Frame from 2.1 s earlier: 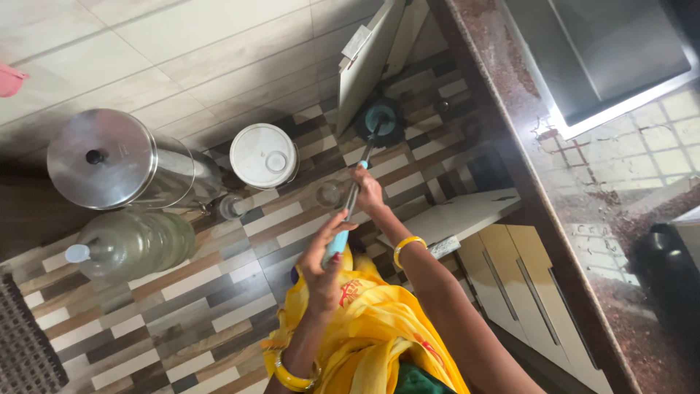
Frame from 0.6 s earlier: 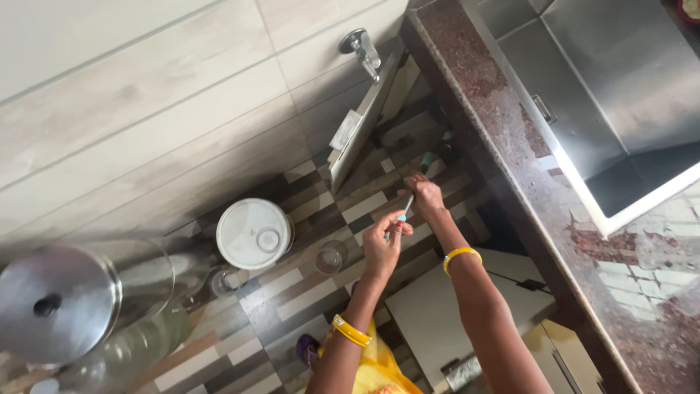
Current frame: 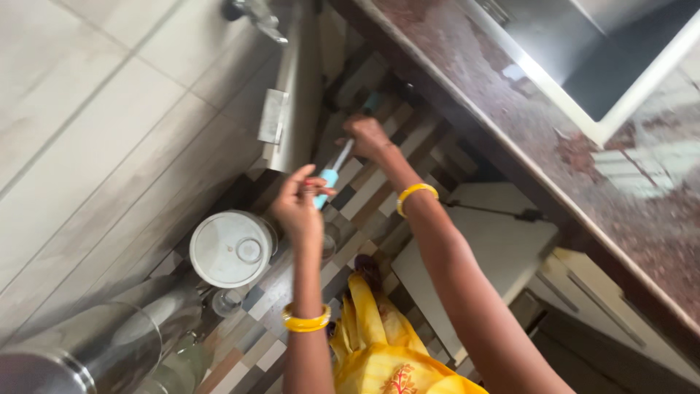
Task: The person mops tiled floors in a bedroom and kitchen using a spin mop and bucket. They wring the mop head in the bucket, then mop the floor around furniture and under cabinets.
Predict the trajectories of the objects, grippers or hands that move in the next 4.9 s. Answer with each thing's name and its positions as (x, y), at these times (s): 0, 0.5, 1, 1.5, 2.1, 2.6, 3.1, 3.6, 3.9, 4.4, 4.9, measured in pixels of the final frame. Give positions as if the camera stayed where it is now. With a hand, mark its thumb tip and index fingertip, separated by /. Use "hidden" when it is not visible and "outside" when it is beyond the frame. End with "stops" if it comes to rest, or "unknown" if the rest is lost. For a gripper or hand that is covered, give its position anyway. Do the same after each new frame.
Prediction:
spin mop with blue handle: (349, 147) (388, 188) (383, 215) (297, 329) (355, 299) (423, 263) (375, 356) outside (306, 322) (367, 170) (381, 161)
left hand: (311, 178)/(315, 165) (343, 210)/(350, 202) (340, 264)/(347, 252) outside (273, 379)/(278, 368) (372, 312)/(379, 304) outside outside outside (335, 229)/(347, 226) (336, 199)/(349, 197)
right hand: (342, 145)/(352, 136) (380, 180)/(389, 175) (373, 199)/(383, 198) (286, 307)/(293, 302) (344, 281)/(345, 273) (404, 252)/(407, 244) (351, 317)/(354, 308) (273, 360)/(278, 358) (303, 296)/(308, 293) (354, 178)/(364, 167) (367, 164)/(379, 154)

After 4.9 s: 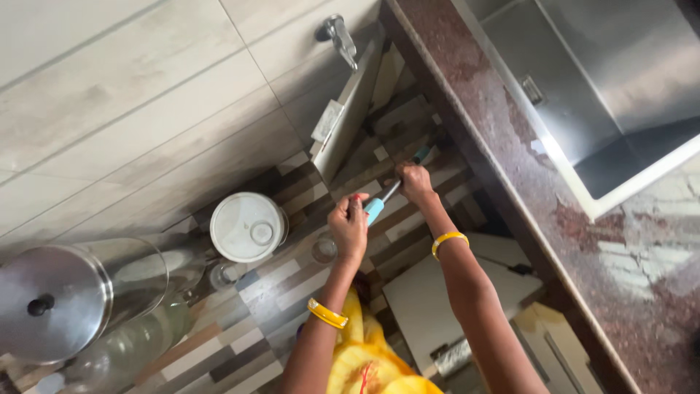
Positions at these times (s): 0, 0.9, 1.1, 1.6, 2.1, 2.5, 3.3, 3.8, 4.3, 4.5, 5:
spin mop with blue handle: (402, 180) (362, 335) (341, 380) (360, 350) (412, 261) (402, 219) (400, 186) (400, 189) (411, 240) (410, 259) (356, 345)
left hand: (359, 196)/(370, 198) (286, 390)/(299, 385) outside outside (360, 288)/(367, 286) (350, 246)/(356, 242) (373, 231)/(377, 227) (365, 219)/(369, 216) (363, 253)/(370, 255) (361, 282)/(367, 282) outside
right hand: (388, 182)/(401, 176) (358, 312)/(360, 308) (339, 342)/(341, 338) (366, 326)/(365, 319) (415, 250)/(412, 244) (405, 210)/(402, 201) (402, 184)/(401, 180) (391, 185)/(401, 182) (402, 230)/(408, 225) (396, 247)/(408, 247) (343, 315)/(347, 310)

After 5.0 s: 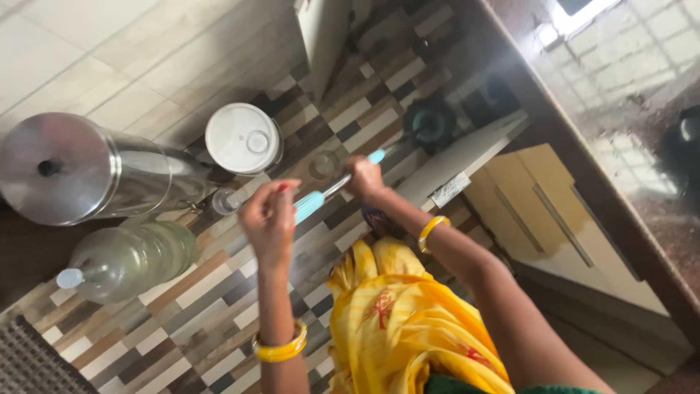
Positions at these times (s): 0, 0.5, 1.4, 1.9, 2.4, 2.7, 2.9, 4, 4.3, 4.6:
spin mop with blue handle: (357, 172) (276, 237) (207, 45) outside outside (304, 20) (305, 35) (311, 105) (291, 95) (291, 70)
grey cabinet door: (325, 42) (325, 42) outside (352, 5) (375, 1) (386, 7) stops
grey cabinet door: (459, 162) (459, 162) (459, 162) (459, 162) (459, 162) (459, 162) (459, 162) (459, 158) (458, 136) (450, 114)
left hand: (285, 193)/(296, 189) (188, 322)/(197, 309) (132, 7)/outside outside outside (319, 14)/(315, 5) (319, 27)/(317, 14) (324, 99)/(322, 94) (308, 91)/(305, 86) (305, 61)/(303, 60)
right hand: (343, 179)/(346, 173) (279, 235)/(279, 227) (310, 75)/(300, 58) (323, 48)/(319, 37) (400, 58)/(398, 46) (425, 59)/(427, 59) (432, 71)/(430, 73) (461, 156)/(456, 166) (447, 122)/(441, 132) (452, 71)/(449, 83)

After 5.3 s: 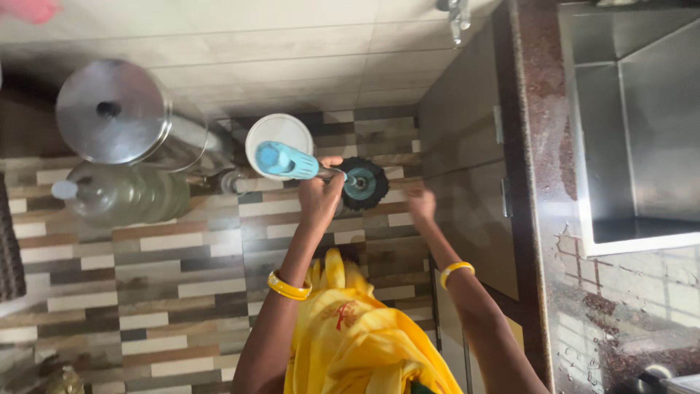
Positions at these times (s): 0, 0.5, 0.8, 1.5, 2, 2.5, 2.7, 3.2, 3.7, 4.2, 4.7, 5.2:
spin mop with blue handle: (326, 174) (291, 252) (273, 288) (278, 243) (343, 187) (353, 191) (356, 225) (331, 321) (312, 320) (246, 393) outside (258, 353)
left hand: (342, 176)/(339, 160) outside/(213, 323) outside (169, 362)/(182, 346) (266, 244)/(274, 236) (265, 197)/(279, 192) (261, 225)/(277, 221) (220, 391)/(235, 383) outside outside outside outside
right hand: (408, 191)/(413, 180) (302, 237)/(310, 223) (285, 255)/(290, 250) (296, 230)/(293, 221) (351, 187)/(351, 181) (347, 188)/(350, 183) (348, 217)/(350, 209) (328, 292)/(334, 284) (321, 284)/(325, 278) (268, 338)/(272, 334) (230, 376)/(225, 371) (273, 321)/(267, 315)

